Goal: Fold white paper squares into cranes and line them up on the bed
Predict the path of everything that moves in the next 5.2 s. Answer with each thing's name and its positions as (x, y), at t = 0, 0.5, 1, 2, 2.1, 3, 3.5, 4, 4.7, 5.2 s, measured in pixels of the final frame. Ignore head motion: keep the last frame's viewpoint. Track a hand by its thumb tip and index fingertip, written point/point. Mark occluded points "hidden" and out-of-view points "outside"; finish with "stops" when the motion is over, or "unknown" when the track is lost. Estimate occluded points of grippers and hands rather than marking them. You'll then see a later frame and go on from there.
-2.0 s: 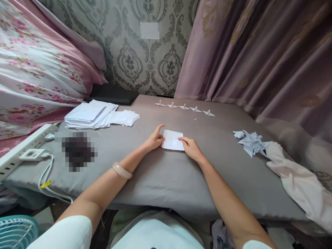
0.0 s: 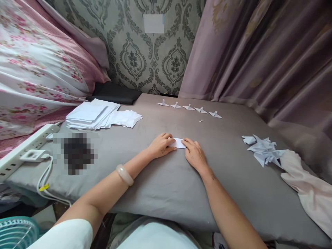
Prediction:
white origami paper square: (178, 143) (175, 133) (177, 141) (177, 143) (177, 143) (176, 143) (173, 141) stops
left hand: (176, 148)/(175, 142) (173, 133)/(173, 136) (171, 142)/(175, 135) (173, 145)/(170, 147) (173, 144)/(170, 147) (177, 149)/(174, 147) (169, 145)/(169, 147) (167, 143)/(166, 145) (168, 143)/(166, 145) (164, 143)/(169, 143)
right hand: (188, 148)/(179, 141) (192, 143)/(194, 133) (182, 145)/(180, 141) (180, 146)/(181, 150) (179, 145)/(181, 150) (183, 146)/(176, 142) (179, 147)/(176, 144) (178, 142)/(178, 145) (177, 142)/(179, 145) (178, 143)/(175, 142)

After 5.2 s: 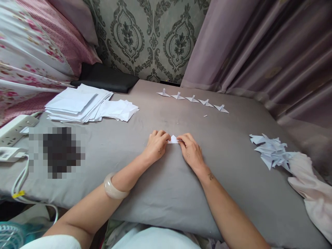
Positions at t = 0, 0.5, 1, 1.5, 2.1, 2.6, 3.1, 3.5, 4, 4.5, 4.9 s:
white origami paper square: (173, 140) (174, 140) (176, 139) (180, 138) (182, 141) (183, 140) (181, 139) (180, 139) (182, 137) (182, 140) (183, 141)
left hand: (164, 141)/(170, 141) (165, 145)/(169, 147) (169, 141)/(172, 141) (174, 144)/(178, 139) (180, 142)/(180, 139) (181, 142)/(182, 139) (183, 142)/(179, 138) (181, 139)/(177, 136) (180, 138)/(176, 134) (180, 139)/(177, 134) (185, 146)/(181, 138)
right hand: (181, 142)/(176, 140) (186, 146)/(178, 145) (187, 144)/(183, 140) (181, 141)/(185, 134) (185, 142)/(184, 134) (185, 142)/(184, 133) (180, 144)/(180, 142) (182, 143)/(182, 142) (186, 139)/(186, 139) (183, 140)/(185, 141) (182, 144)/(185, 136)

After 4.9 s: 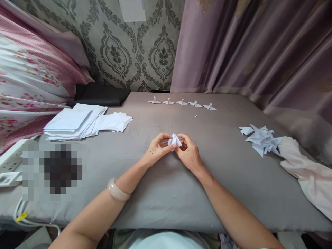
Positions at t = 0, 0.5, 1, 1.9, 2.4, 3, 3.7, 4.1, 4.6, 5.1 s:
white origami paper square: (175, 141) (175, 139) (172, 141) (170, 135) (171, 133) stops
left hand: (177, 146)/(173, 139) (171, 140)/(169, 141) (167, 138)/(163, 139) (162, 146)/(167, 140) (167, 144)/(173, 145) (172, 139)/(170, 139) (172, 138)/(170, 138) (172, 138)/(170, 138) (170, 135)/(167, 138) (163, 137)/(167, 138)
right hand: (175, 145)/(176, 137) (177, 142)/(179, 135) (179, 144)/(179, 142) (179, 146)/(176, 141) (178, 147)/(176, 143) (179, 142)/(179, 144) (179, 141)/(180, 143) (182, 142)/(182, 142) (180, 146)/(172, 145) (180, 147)/(171, 142)

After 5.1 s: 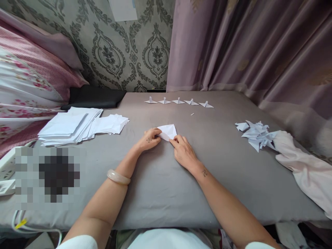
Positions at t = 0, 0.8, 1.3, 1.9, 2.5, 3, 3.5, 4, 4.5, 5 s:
left hand: (159, 137)/(164, 138) (168, 140)/(171, 142) (165, 145)/(173, 142) (164, 145)/(175, 143) (165, 136)/(163, 124) (169, 145)/(168, 146) (169, 142)/(170, 140) (161, 144)/(165, 143) (160, 140)/(166, 140) (163, 141)/(167, 143)
right hand: (177, 146)/(168, 142) (179, 147)/(170, 144) (187, 149)/(176, 148) (183, 141)/(178, 139) (179, 136)/(175, 136) (179, 145)/(177, 147) (179, 144)/(179, 147) (179, 146)/(173, 147) stops

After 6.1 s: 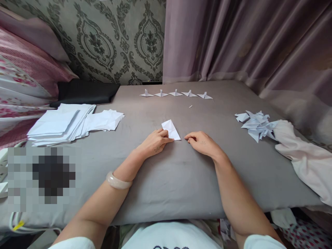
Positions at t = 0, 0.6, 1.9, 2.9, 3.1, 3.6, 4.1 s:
left hand: (167, 140)/(175, 141) (167, 141)/(177, 140) (171, 138)/(167, 139) (168, 134)/(166, 132) (169, 137)/(171, 139) (172, 143)/(175, 141) (175, 143)/(177, 140)
right hand: (191, 140)/(183, 140) (180, 137)/(178, 137) (177, 137)/(177, 138) (180, 142)/(171, 141) (179, 143)/(172, 143) (191, 141)/(184, 143) (181, 137)/(179, 133)

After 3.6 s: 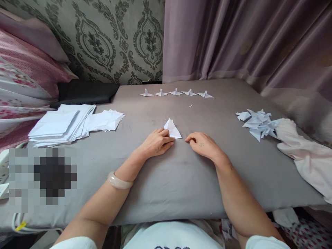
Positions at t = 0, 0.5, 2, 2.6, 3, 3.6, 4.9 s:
left hand: (172, 143)/(176, 141) (176, 143)/(177, 140) (163, 136)/(168, 128) (170, 139)/(174, 139) (169, 141)/(176, 141) (170, 136)/(174, 132) (163, 124)/(164, 125)
right hand: (192, 141)/(184, 143) (181, 137)/(179, 133) (181, 141)/(174, 141) (183, 145)/(175, 145) (189, 144)/(181, 146) (183, 135)/(181, 132) (173, 135)/(178, 130)

